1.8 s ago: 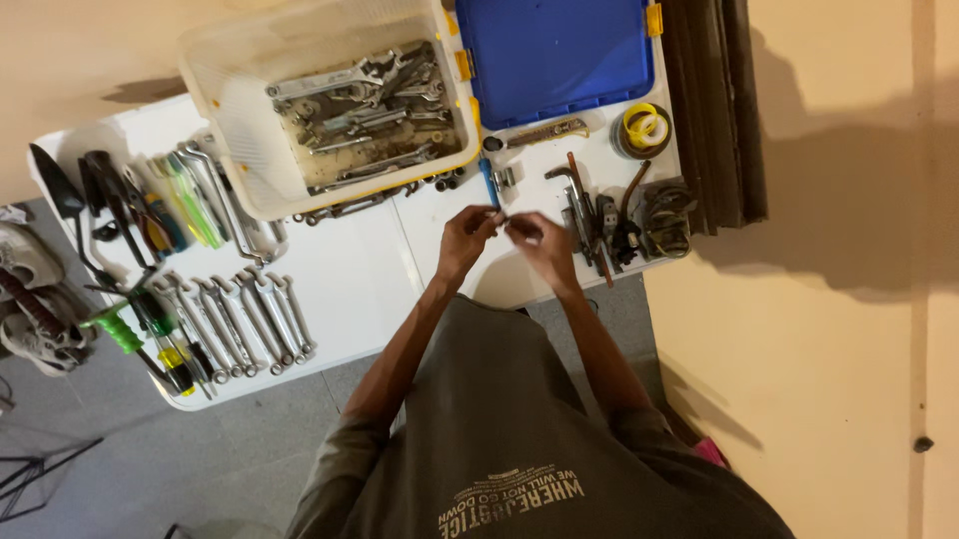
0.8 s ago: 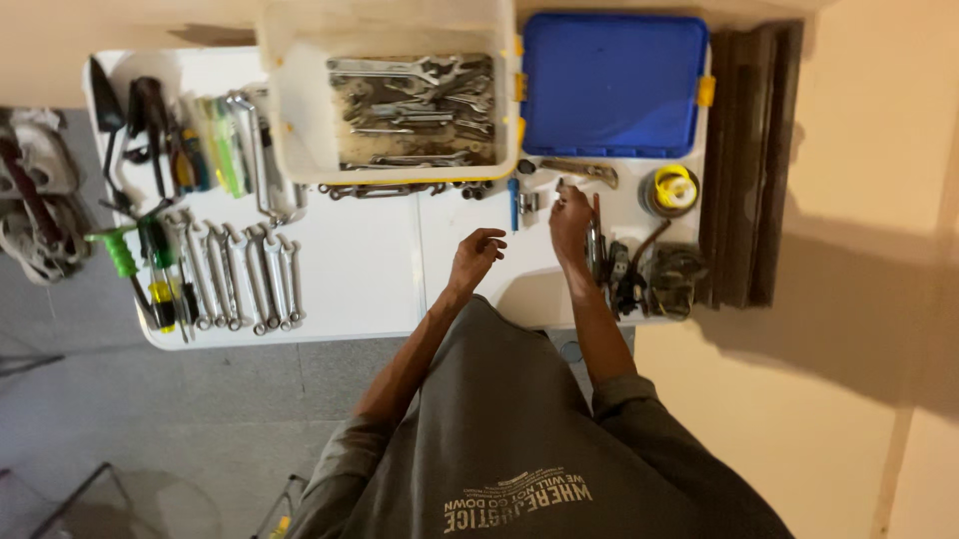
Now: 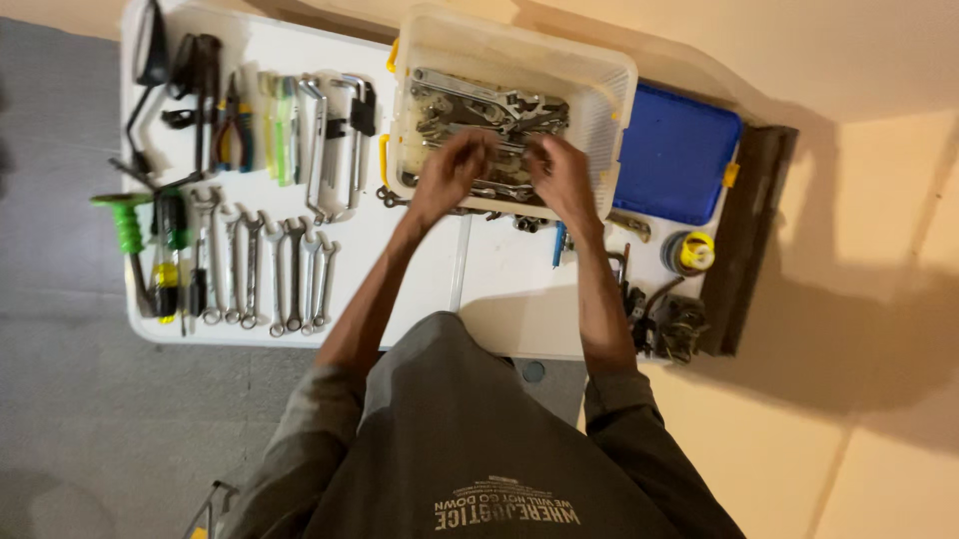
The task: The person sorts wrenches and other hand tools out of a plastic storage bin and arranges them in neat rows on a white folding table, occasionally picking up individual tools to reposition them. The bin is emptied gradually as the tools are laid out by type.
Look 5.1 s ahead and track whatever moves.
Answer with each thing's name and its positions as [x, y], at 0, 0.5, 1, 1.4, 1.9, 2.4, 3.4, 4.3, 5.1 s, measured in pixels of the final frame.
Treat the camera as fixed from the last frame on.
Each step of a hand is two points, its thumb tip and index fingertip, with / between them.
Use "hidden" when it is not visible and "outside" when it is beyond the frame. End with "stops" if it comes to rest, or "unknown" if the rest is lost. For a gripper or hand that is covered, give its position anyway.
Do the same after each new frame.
small silver combination wrench: hidden hidden [461, 151] [481, 136] [637, 254] [608, 285] [450, 307] [415, 294] [410, 292]
left hand: [482, 151]/[494, 143] [477, 91]/[495, 75] [378, 91]/[391, 83] [444, 124]/[439, 92] [596, 249]/[597, 240] [590, 317]/[596, 299] [449, 329]/[445, 309] [417, 321]/[407, 317] [441, 265]/[430, 271]
right hand: [529, 156]/[529, 137] [485, 161]/[490, 151] [489, 160]/[489, 156] [513, 175]/[511, 164] [664, 256]/[655, 248] [621, 263]/[610, 259] [454, 284]/[454, 276] [424, 281]/[428, 281] [558, 146]/[555, 140]

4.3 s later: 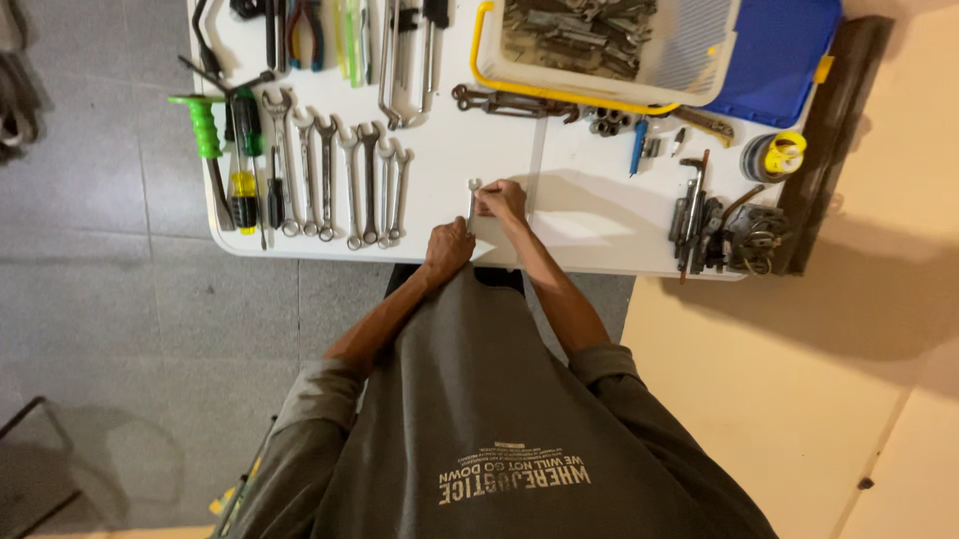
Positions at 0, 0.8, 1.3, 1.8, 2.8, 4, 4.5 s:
left hand: [471, 235]/[460, 231] [520, 153]/[506, 162] [565, 110]/[556, 124] [565, 117]/[555, 131] [492, 190]/[488, 199] [546, 114]/[537, 126] [553, 109]/[544, 120]
right hand: [478, 192]/[481, 193] [638, 20]/[634, 15] [599, 26]/[594, 31] [613, 36]/[611, 33] [605, 36]/[607, 32] [559, 97]/[561, 81] [549, 106]/[546, 98]

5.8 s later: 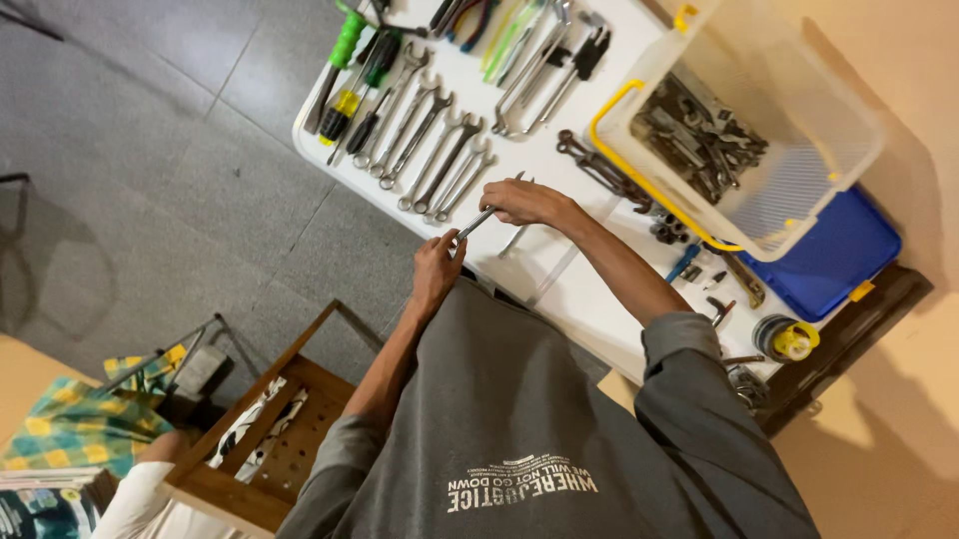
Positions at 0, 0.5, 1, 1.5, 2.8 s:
medium silver combination wrench: [485, 214] [465, 199] [473, 188] [484, 188] [467, 176]
short silver combination wrench: [468, 187] [468, 187] [483, 199] [498, 211] [480, 191]
left hand: [463, 242]/[457, 232] [442, 230]/[437, 223] [441, 219]/[436, 211] [461, 221]/[453, 214] [449, 219]/[427, 206]
right hand: [499, 214]/[486, 212] [491, 181]/[468, 165] [479, 176]/[499, 165] [498, 191]/[510, 190] [497, 176]/[503, 180]

